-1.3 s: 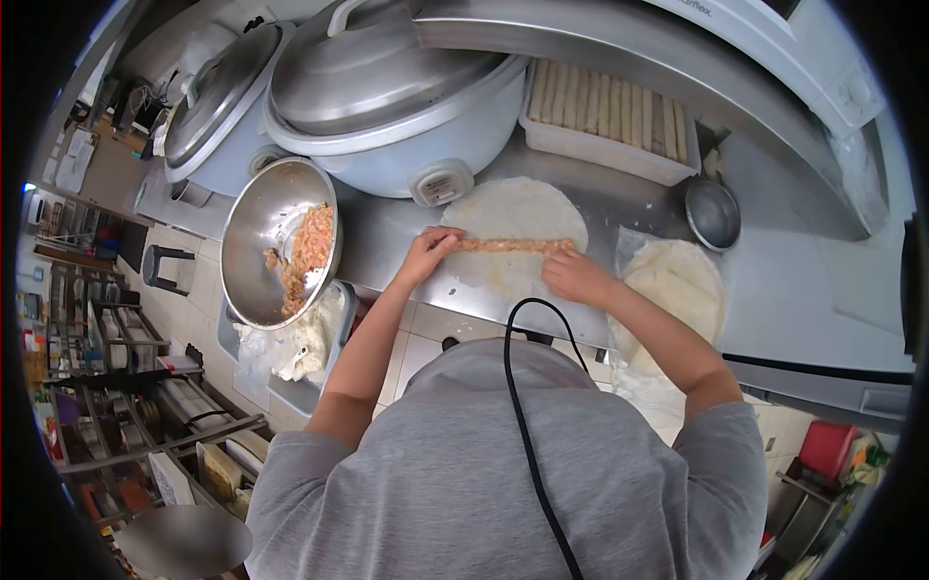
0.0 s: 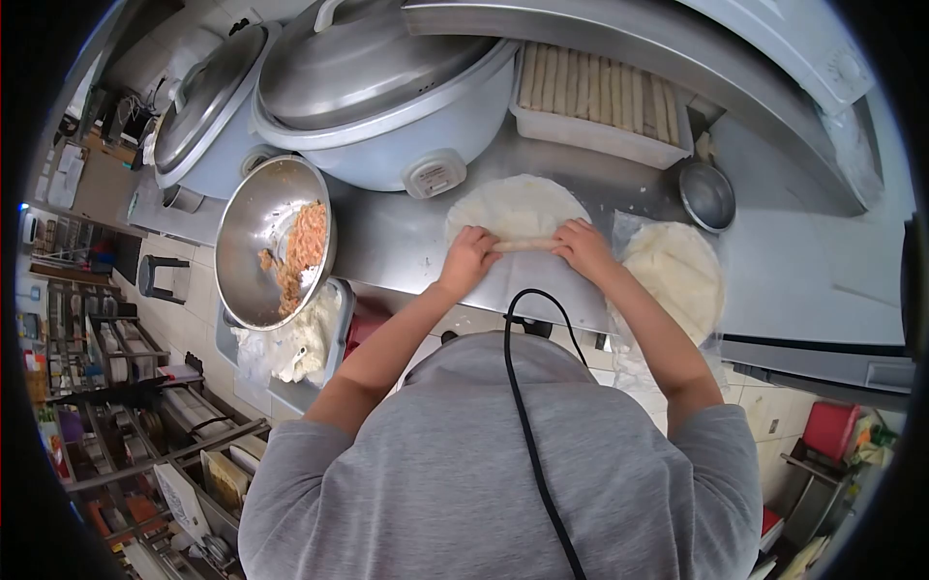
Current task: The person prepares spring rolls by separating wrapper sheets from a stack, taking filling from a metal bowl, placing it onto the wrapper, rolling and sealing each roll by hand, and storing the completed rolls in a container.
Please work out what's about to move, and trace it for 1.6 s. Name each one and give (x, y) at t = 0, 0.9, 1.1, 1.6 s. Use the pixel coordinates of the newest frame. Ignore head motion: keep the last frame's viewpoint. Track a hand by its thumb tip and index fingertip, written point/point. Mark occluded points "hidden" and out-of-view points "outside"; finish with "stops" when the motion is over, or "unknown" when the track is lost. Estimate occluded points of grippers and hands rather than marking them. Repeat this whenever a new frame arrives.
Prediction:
left hand: (496, 254)/(495, 240) (498, 220)/(493, 212) (502, 222)/(494, 213) (518, 217)/(499, 202)
right hand: (554, 253)/(558, 240) (476, 268)/(479, 251) (457, 266)/(456, 244) (520, 270)/(523, 253)

